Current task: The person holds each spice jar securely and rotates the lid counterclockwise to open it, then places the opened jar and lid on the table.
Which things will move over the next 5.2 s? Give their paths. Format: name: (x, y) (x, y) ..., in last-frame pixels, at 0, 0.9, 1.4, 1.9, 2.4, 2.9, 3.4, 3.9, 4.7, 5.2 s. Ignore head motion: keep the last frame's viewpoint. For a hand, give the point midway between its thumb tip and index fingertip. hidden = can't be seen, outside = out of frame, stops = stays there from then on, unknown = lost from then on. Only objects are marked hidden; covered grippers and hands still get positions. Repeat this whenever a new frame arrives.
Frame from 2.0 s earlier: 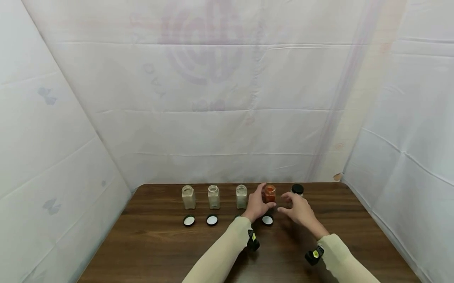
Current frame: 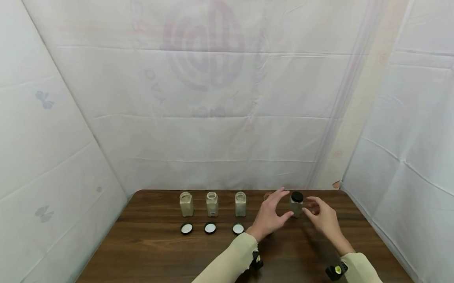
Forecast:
right hand: (301, 205) (305, 200) (302, 200) (301, 201) (296, 199) (292, 198) stops

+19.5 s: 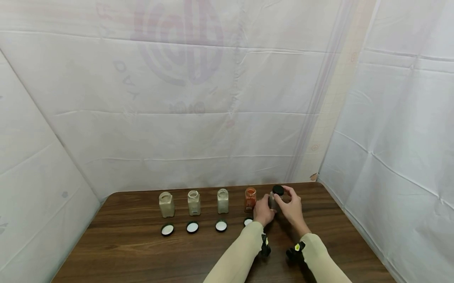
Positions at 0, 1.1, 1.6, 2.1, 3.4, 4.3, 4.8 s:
black jar lid: (278, 189) (286, 191) (289, 195) (292, 194) (284, 214) (281, 218) (279, 220)
right hand: (272, 192) (280, 193) (283, 197) (286, 194) (278, 215) (275, 220) (273, 221)

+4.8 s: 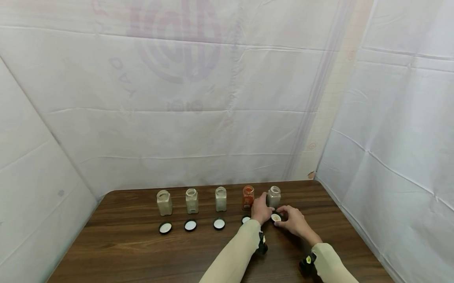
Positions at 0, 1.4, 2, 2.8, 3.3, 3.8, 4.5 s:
left hand: (267, 202) (266, 202) (268, 201) (270, 192) (272, 188) (275, 188) (270, 199)

